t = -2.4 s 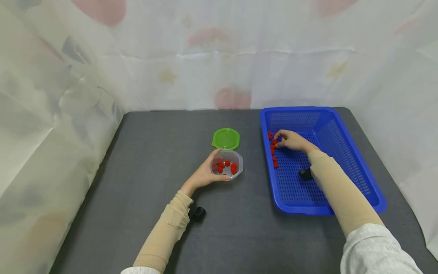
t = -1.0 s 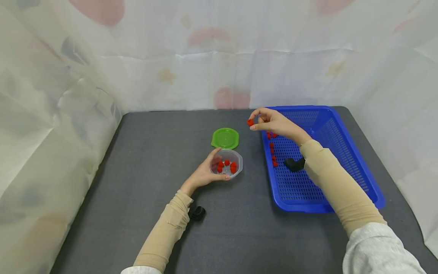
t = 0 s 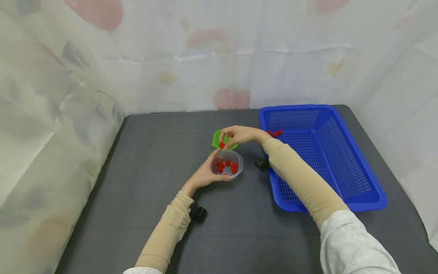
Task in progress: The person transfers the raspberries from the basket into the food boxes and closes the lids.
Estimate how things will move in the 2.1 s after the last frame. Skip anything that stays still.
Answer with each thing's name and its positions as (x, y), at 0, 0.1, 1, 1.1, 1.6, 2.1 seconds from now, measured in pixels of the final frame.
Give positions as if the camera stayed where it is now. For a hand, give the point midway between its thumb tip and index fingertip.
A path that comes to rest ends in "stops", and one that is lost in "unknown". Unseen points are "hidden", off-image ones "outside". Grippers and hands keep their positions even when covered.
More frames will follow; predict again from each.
red raspberry: (222, 145) (223, 148) (224, 161) (228, 174) (228, 174) hidden
right hand: (218, 146) (218, 149) (221, 160) (221, 160) (221, 159) (225, 150)

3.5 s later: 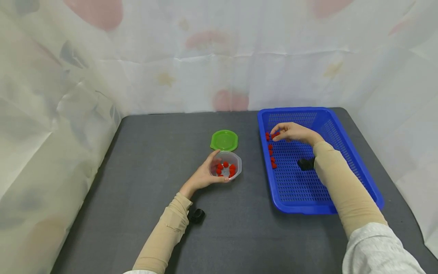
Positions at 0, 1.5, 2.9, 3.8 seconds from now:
red raspberry: (270, 147) (270, 146) (272, 143) (273, 132)
right hand: (268, 138) (267, 148) (271, 144) (271, 131)

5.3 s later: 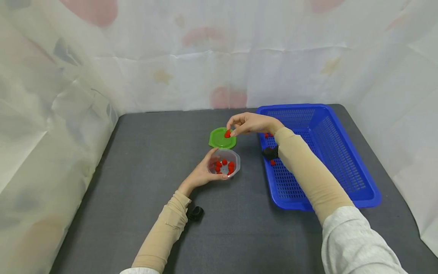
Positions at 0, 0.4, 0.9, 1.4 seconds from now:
red raspberry: (227, 135) (223, 147) (223, 154) (225, 162)
right hand: (225, 132) (219, 145) (220, 153) (219, 158)

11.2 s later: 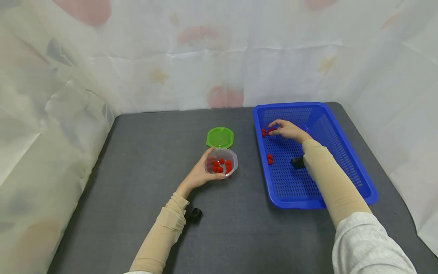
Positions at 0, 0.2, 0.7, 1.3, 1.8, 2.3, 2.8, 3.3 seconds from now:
red raspberry: (270, 132) (270, 132) (270, 132) (269, 134) (269, 136) (270, 132) (269, 124) (259, 119)
right hand: (265, 130) (265, 131) (264, 135) (264, 136) (264, 138) (265, 134) (262, 126) (251, 121)

